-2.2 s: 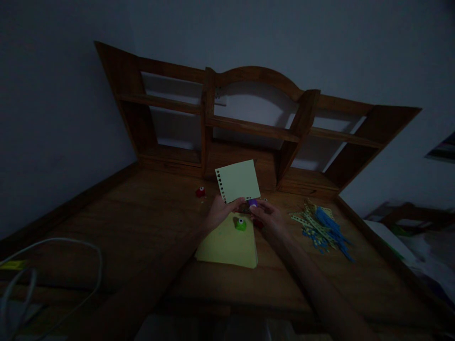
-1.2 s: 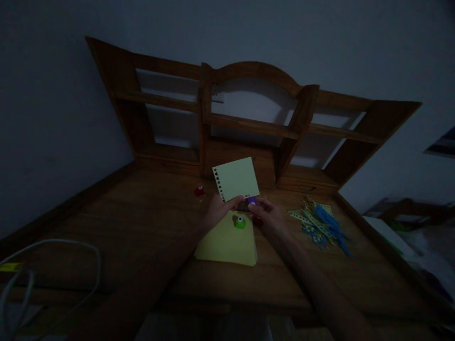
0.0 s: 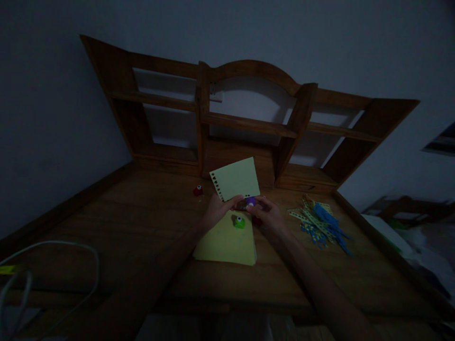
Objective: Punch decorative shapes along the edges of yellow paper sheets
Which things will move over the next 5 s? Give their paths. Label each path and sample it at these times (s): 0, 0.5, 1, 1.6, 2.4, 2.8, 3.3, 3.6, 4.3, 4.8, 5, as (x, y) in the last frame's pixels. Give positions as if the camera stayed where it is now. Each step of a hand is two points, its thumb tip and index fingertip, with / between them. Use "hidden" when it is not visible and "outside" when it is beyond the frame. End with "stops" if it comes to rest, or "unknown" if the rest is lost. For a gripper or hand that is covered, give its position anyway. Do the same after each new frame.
yellow paper sheet with punched edges: (235, 179) (237, 180) (240, 183) (240, 185) (232, 176) (240, 183) (237, 186) (225, 182) (231, 179) stops
purple craft punch: (251, 202) (253, 201) (252, 203) (254, 205) (261, 198) (273, 196) (268, 197) (264, 194) (250, 202) stops
left hand: (240, 197)/(236, 200) (241, 199)/(239, 197) (245, 203)/(243, 198) (246, 205)/(244, 199) (237, 193)/(237, 198) (242, 199)/(240, 203) (245, 200)/(245, 208) (234, 192)/(239, 204) (240, 193)/(240, 208) (241, 196)/(240, 202) (241, 197)/(240, 205)
right hand: (249, 208)/(251, 200) (253, 204)/(253, 201) (255, 203)/(255, 206) (254, 204)/(255, 202) (267, 194)/(260, 198) (280, 190)/(275, 195) (278, 191)/(272, 197) (271, 192)/(264, 196) (250, 208)/(251, 200) stops

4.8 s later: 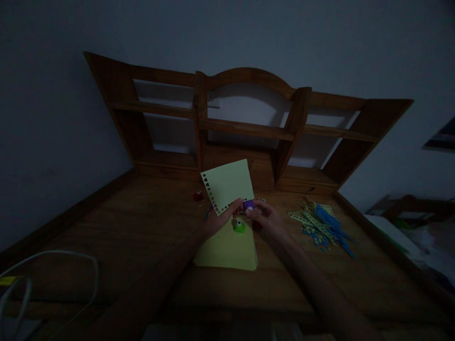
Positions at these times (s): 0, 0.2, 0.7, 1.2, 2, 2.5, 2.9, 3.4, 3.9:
yellow paper sheet with punched edges: (228, 185) (229, 185) (228, 185) (228, 185) (230, 195) (232, 197) stops
purple craft punch: (249, 206) (249, 206) (249, 206) (249, 206) (250, 215) stops
left hand: (240, 200)/(240, 206) (240, 201)/(239, 209) (240, 200)/(238, 210) (240, 200)/(239, 210) (237, 213)/(237, 220) (239, 215)/(239, 219) stops
right hand: (249, 212)/(249, 205) (249, 211)/(249, 206) (249, 212)/(249, 206) (249, 213)/(248, 206) (252, 220)/(250, 212) (250, 219)/(246, 216) (250, 219)/(246, 217) (249, 219)/(246, 218) (250, 218)/(248, 221)

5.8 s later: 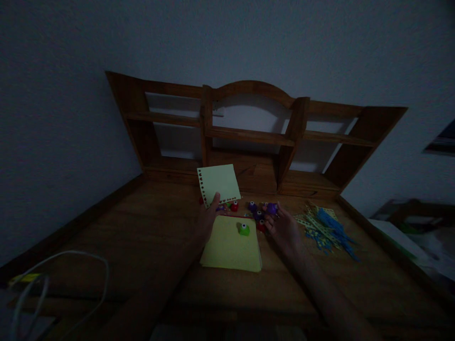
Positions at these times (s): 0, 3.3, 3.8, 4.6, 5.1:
yellow paper sheet with punched edges: (219, 185) (271, 238) (210, 189) (222, 189) (225, 192)
purple craft punch: (272, 208) hidden (270, 210) (273, 219) (272, 219)
left hand: (218, 196)/(224, 202) (240, 226)/(255, 213) (216, 201)/(220, 202) (223, 200)/(228, 208) (224, 200)/(228, 212)

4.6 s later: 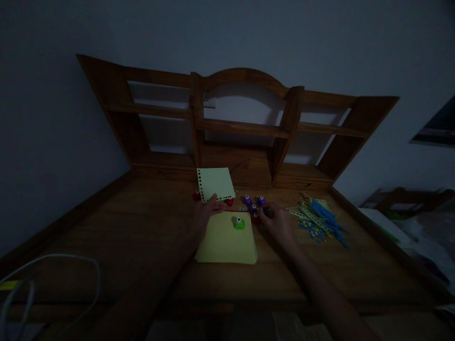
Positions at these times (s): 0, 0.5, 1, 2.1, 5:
yellow paper sheet with punched edges: (215, 184) (219, 186) (230, 190) (228, 186) hidden
purple craft punch: (268, 212) (266, 212) (256, 216) (253, 216) (261, 183)
left hand: (217, 195)/(222, 203) (218, 195)/(222, 207) (229, 200)/(233, 210) (232, 203)/(234, 208) unknown
right hand: (261, 210)/(260, 209) (261, 210)/(257, 206) (255, 221)/(246, 202) (254, 222)/(247, 202) (261, 188)/(259, 187)

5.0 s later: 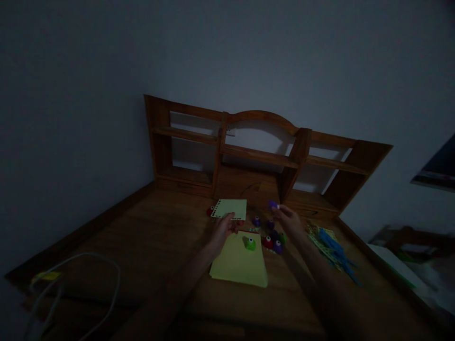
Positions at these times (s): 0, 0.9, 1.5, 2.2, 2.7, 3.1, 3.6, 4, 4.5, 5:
yellow paper sheet with punched edges: hidden (240, 203) (233, 203) (227, 207) (228, 207) (232, 207) (235, 208) (235, 208) (237, 209) (242, 211)
purple craft punch: (273, 206) (268, 216) (259, 223) stops
right hand: (272, 210)/(270, 209) (268, 220)/(268, 213) (261, 227)/(261, 219) (265, 221)/(258, 221) (265, 221)/(258, 220) (258, 232)/(257, 223) (258, 233)/(258, 224) (259, 233)/(258, 224) (259, 233)/(258, 223) (261, 229)/(260, 223)

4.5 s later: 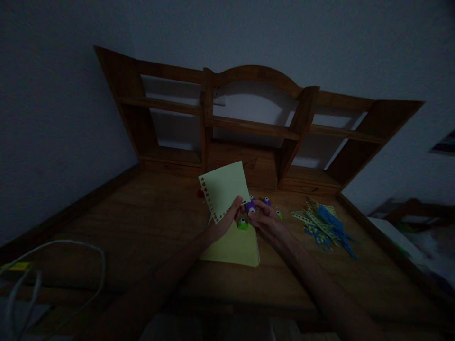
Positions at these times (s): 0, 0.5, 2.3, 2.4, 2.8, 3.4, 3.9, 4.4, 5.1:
yellow paper sheet with punched edges: (225, 189) (231, 192) (235, 194) (234, 194) (225, 188) (242, 200) (249, 209) (234, 185) (220, 176)
purple craft punch: (250, 207) (252, 206) (251, 210) (251, 209) (253, 205) (269, 204) (269, 201) (269, 198) (261, 199)
left hand: (241, 197)/(239, 215) (244, 201)/(244, 215) (246, 205)/(247, 222) (246, 203)/(246, 221) (241, 196)/(244, 216) (250, 215)/(243, 232) (248, 219)/(244, 223) (229, 190)/(230, 205) (226, 188)/(228, 189)
right hand: (251, 216)/(250, 205) (253, 211)/(252, 204) (250, 208)/(254, 214) (251, 207)/(253, 214) (258, 202)/(256, 203) (274, 195)/(266, 195) (273, 195)/(263, 196) (276, 194)/(270, 193) (266, 199)/(263, 196)

